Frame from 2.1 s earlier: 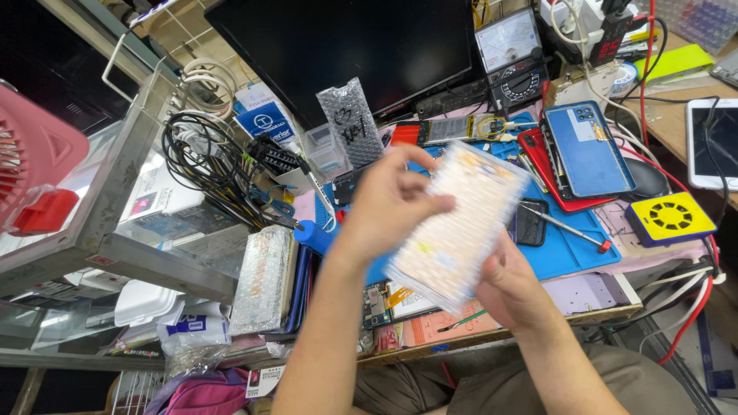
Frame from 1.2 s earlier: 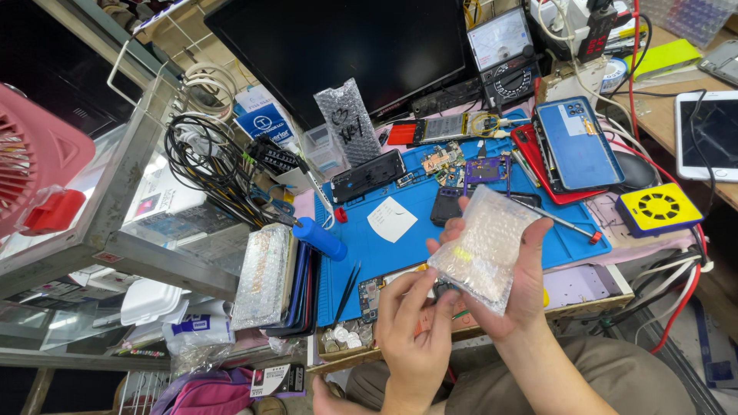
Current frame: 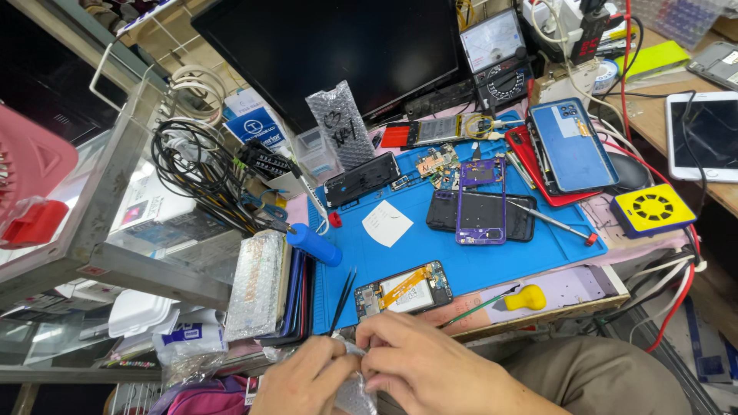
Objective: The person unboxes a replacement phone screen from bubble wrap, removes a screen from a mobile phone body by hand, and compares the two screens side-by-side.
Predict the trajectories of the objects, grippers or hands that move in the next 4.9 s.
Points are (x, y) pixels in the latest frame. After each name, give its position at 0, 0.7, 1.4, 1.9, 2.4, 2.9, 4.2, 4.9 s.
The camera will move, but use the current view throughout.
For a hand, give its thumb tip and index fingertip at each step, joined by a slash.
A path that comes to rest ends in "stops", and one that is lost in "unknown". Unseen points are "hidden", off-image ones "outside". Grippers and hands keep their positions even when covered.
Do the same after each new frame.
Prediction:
clear bubble wrap sleeve: (352, 386) (402, 373) (412, 311) (422, 151) (446, 153) stops
replacement phone screen: hidden hidden (387, 328) (331, 310) (450, 285) (448, 330) (493, 253) (514, 253)
left hand: (345, 380)/(354, 361) (346, 371)/(350, 367) (367, 349)/(374, 323) (280, 328)/(293, 296) (413, 323)/(420, 288) (452, 359)/(442, 297) (446, 283)/(448, 257) (425, 282)/(428, 266)
right hand: (373, 394)/(377, 377) (387, 335)/(383, 331) (416, 329)/(359, 293) (417, 193)/(378, 121) (444, 333)/(447, 215) (502, 337)/(456, 272) (520, 256)/(503, 239) (471, 276)/(478, 276)

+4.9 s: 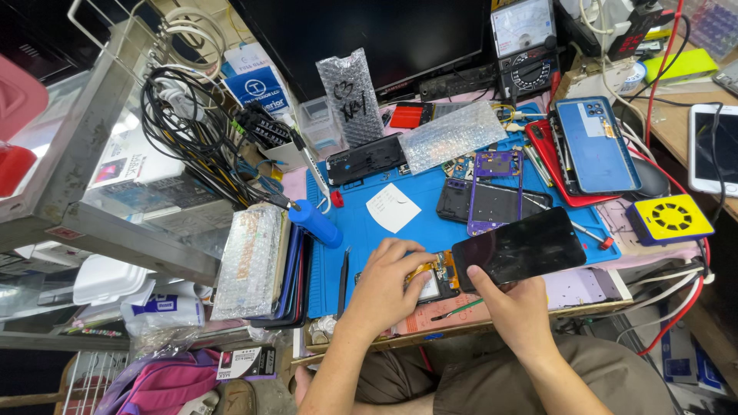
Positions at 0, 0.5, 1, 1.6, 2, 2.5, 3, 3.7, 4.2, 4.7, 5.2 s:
left hand: (427, 276)/(431, 260) (426, 281)/(428, 264) (427, 282)/(429, 265) (422, 279)/(430, 265) (414, 286)/(436, 270) (411, 287)/(438, 268) stops

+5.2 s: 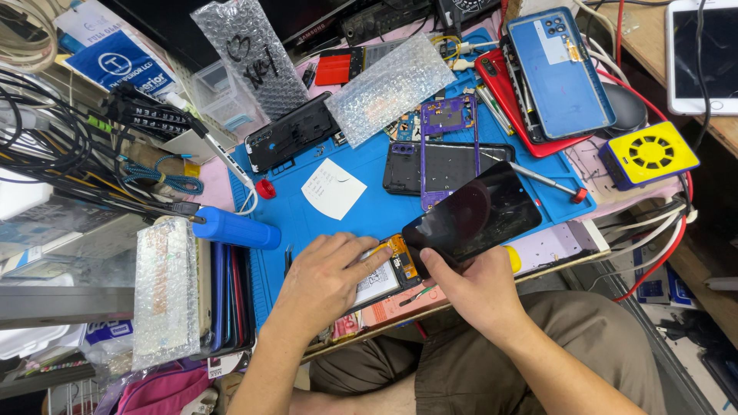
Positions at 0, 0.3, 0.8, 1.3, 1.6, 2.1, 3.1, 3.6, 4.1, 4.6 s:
replacement phone screen: (472, 219) (470, 221) (470, 220) (472, 220) (473, 222) (469, 225) (486, 228) (496, 242) (501, 243) (488, 229)
left hand: (354, 274)/(386, 251) (355, 278)/(387, 251) (356, 280)/(387, 251) (361, 280)/(387, 251) (358, 282)/(387, 251) (389, 265)/(384, 247) (361, 261)/(364, 254) (361, 271)/(361, 257) (361, 279)/(367, 259) (365, 279)/(377, 250)
right hand: (426, 254)/(426, 251) (425, 257)/(427, 255) (425, 255)/(426, 257) (427, 258)/(428, 251) (427, 257)/(428, 248) (422, 261)/(424, 244) (430, 264)/(437, 226) (454, 254)/(469, 215) (458, 263)/(472, 221) (433, 265)/(442, 228)

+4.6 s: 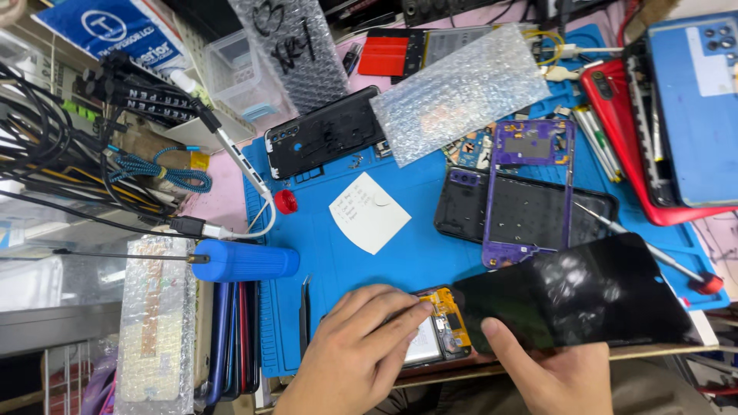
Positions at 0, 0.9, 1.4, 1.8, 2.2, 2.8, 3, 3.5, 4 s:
replacement phone screen: (573, 296) (556, 292) stops
left hand: (407, 339)/(427, 307) (409, 338)/(432, 308) (412, 347)/(430, 306) (414, 349)/(430, 308) (417, 358)/(416, 324) (408, 337)/(426, 307) (414, 345)/(433, 310) (415, 354)/(425, 314) (405, 321)/(421, 297)
right hand: (491, 326)/(507, 280) (483, 325)/(490, 307) (481, 329)/(491, 306) (478, 329)/(488, 305) (480, 330)/(494, 295) (479, 333)/(493, 302) stops

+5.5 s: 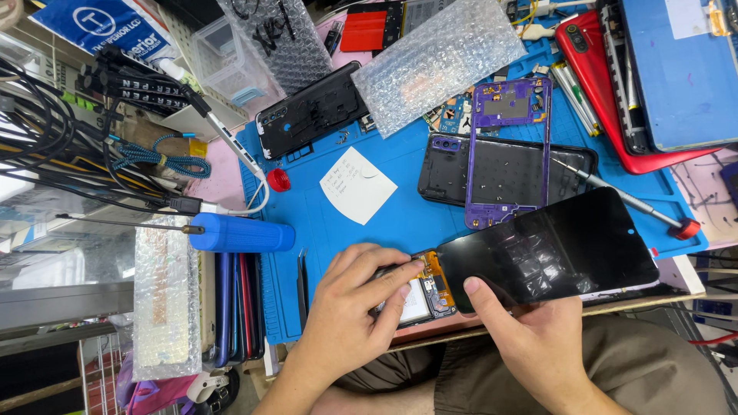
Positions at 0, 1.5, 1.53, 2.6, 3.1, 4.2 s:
left hand: (403, 288)/(417, 265) (404, 289)/(412, 271) (404, 289)/(413, 270) (403, 305)/(416, 270) stops

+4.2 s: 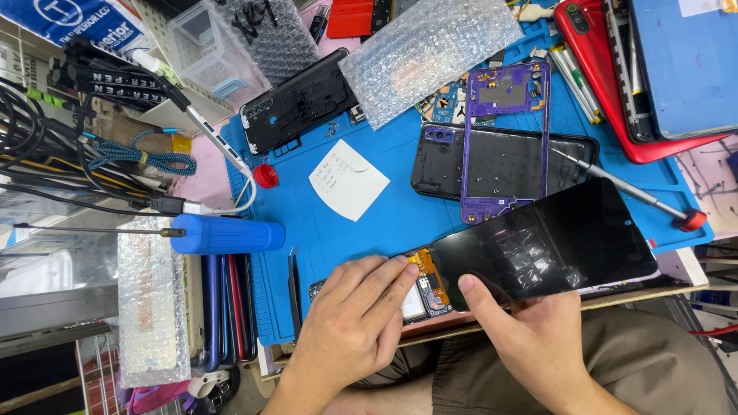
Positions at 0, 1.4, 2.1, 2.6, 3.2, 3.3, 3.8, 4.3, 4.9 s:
replacement phone screen: (542, 244) (541, 245) (545, 245) (547, 241) (540, 244) (543, 242) (542, 234) (564, 223) (549, 218)
left hand: (396, 304)/(410, 266) (422, 321)/(409, 266) (406, 274)/(414, 247) (408, 291)/(411, 273) (404, 282)/(403, 238) (407, 280)/(405, 234) (427, 275)/(429, 252) (427, 253)/(425, 230) (400, 273)/(405, 264)
right hand: (468, 284)/(474, 263) (467, 285)/(477, 256) (471, 287)/(483, 256) (473, 282)/(483, 257) (473, 286)/(465, 270) (479, 279)/(463, 270) (479, 290)/(469, 261) (454, 271)/(447, 233) (446, 266)/(443, 242)

